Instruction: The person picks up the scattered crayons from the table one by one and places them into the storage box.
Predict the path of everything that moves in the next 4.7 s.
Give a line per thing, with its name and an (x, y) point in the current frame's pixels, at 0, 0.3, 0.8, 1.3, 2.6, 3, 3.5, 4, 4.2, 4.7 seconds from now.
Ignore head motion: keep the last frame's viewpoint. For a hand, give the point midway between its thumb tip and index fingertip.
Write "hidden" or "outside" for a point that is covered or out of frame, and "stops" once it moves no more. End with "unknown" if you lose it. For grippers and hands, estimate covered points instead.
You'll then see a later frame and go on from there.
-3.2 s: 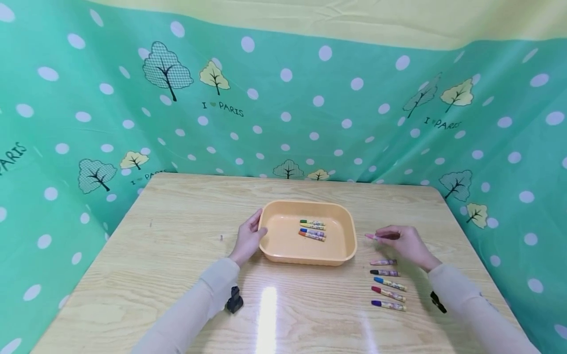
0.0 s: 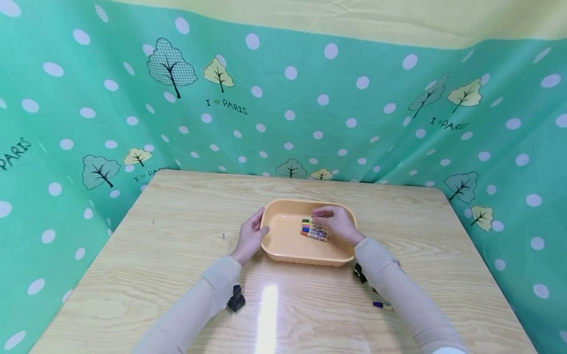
pale peach crayon: (386, 264) (386, 264) (386, 264) (386, 264) (388, 245) (370, 229) (329, 225) (315, 229) (314, 231) (314, 236)
right hand: (310, 218) (318, 213) (369, 224) (384, 254) (384, 244) (367, 227) (329, 224) (309, 229) (308, 231) (309, 236)

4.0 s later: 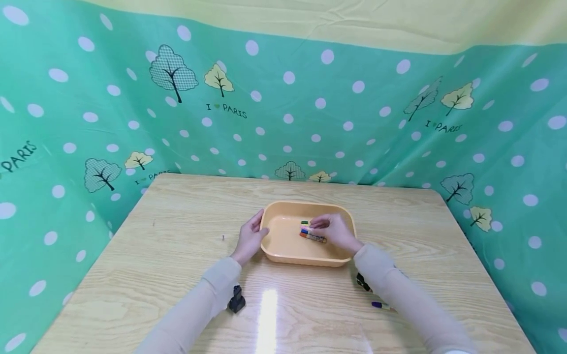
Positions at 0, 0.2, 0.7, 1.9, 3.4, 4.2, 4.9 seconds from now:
black crayon: (384, 274) (384, 274) (384, 274) (384, 274) (384, 274) (384, 271) (340, 222)
right hand: (308, 230) (307, 232) (307, 237) (317, 216) (380, 269) (379, 271) (337, 222)

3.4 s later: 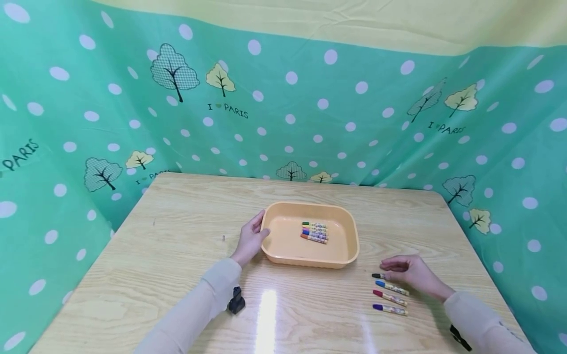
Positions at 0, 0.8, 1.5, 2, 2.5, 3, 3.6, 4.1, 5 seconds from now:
black crayon: (386, 276) (386, 273) (342, 224) (315, 226) stops
light blue crayon: (392, 287) (392, 287) (392, 287) (392, 287) (392, 287) (392, 287) (392, 287) (392, 287) (391, 275)
right hand: (382, 271) (381, 273) (338, 223) (312, 226) (311, 226) (317, 220) (365, 244) (384, 278) (387, 274)

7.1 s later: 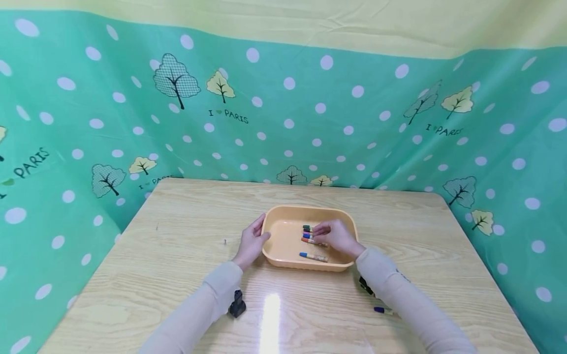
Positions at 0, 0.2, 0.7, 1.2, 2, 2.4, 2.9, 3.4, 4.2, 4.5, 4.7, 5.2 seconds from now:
red crayon: (391, 300) (391, 300) (391, 300) (391, 300) (391, 295) (389, 288) (355, 243) (318, 234) (315, 238) stops
right hand: (309, 238) (311, 233) (338, 234) (373, 281) (386, 296) (385, 287) (353, 244) (316, 236) (309, 236) (313, 229) (322, 229) (368, 265)

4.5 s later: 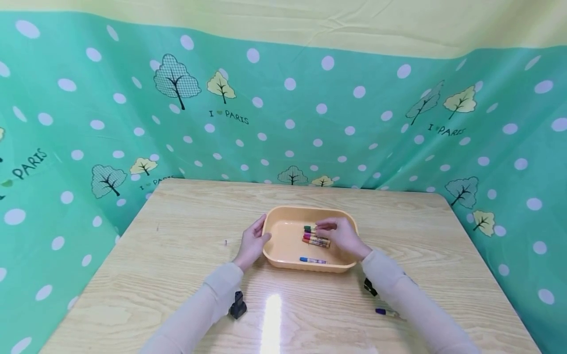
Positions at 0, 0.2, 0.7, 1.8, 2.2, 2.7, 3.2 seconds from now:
purple crayon: (390, 313) (390, 313) (390, 313) (392, 312) (384, 292) (340, 242) (317, 234)
right hand: (314, 230) (324, 230) (369, 267) (383, 313) (377, 291) (335, 243) (314, 235)

